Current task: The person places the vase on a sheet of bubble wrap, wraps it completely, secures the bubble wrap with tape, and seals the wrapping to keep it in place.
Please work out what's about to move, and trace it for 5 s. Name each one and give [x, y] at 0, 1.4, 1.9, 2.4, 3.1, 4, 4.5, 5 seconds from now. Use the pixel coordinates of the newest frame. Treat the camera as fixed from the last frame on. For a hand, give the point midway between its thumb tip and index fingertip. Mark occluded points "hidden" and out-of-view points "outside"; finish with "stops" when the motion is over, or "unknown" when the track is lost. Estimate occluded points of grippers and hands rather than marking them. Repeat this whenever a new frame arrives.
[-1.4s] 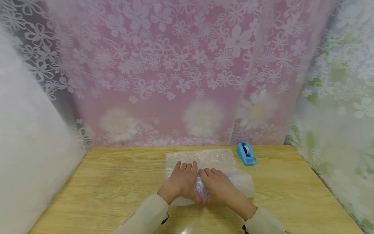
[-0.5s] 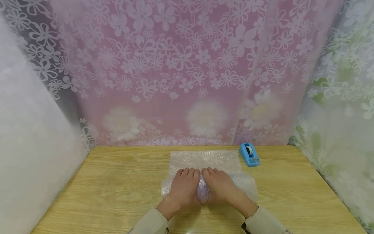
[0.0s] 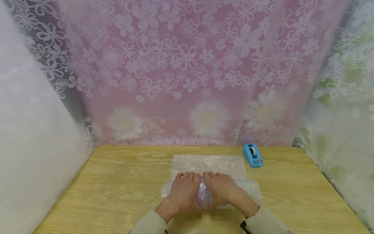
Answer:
purple and blue glass vase: [209, 192] [208, 187] stops
right hand: [210, 195] [210, 193] [208, 192] [206, 186] [210, 190] [208, 184] [207, 188] [207, 190]

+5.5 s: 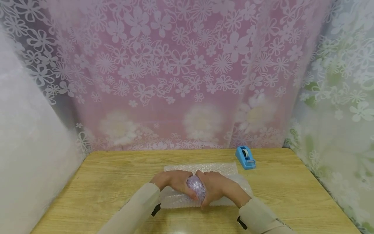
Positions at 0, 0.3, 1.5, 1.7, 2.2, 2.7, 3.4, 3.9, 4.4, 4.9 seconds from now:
left hand: [200, 190] [200, 190] [198, 185] [197, 185] [199, 184] [199, 185] [199, 182] [198, 181] [195, 187] [196, 188]
right hand: [202, 194] [202, 194] [199, 187] [199, 187] [199, 185] [200, 182] [201, 182] [200, 181] [198, 187] [198, 189]

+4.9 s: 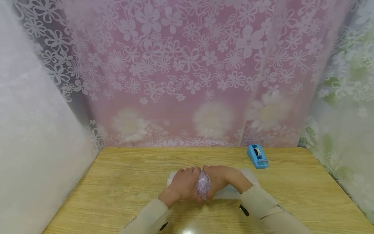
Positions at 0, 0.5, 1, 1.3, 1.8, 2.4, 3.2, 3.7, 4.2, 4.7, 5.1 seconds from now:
clear bubble wrap sheet: [211, 183] [210, 185] [211, 185] [211, 185] [211, 184] [213, 183] [214, 179] [213, 179] [213, 186] [214, 191] [212, 189]
right hand: [209, 188] [207, 191] [208, 188] [208, 186] [207, 186] [209, 178] [208, 178] [208, 177] [209, 186] [211, 193] [211, 190]

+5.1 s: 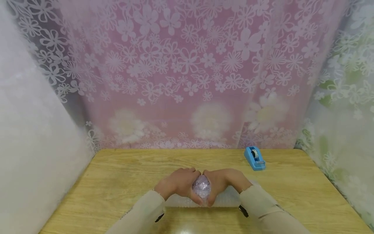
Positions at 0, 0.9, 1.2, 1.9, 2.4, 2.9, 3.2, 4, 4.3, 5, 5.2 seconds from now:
clear bubble wrap sheet: [210, 190] [208, 188] [208, 188] [211, 187] [212, 184] [212, 183] [213, 186] [212, 190] [212, 187] [211, 183] [211, 182]
right hand: [209, 192] [209, 188] [209, 188] [209, 176] [208, 181] [207, 181] [208, 185] [210, 191] [208, 186] stops

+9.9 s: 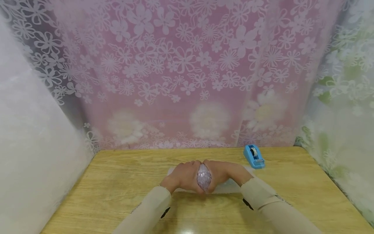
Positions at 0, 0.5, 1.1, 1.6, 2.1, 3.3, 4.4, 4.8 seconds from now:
right hand: [206, 185] [205, 186] [208, 180] [207, 186] [209, 175] [267, 165] stops

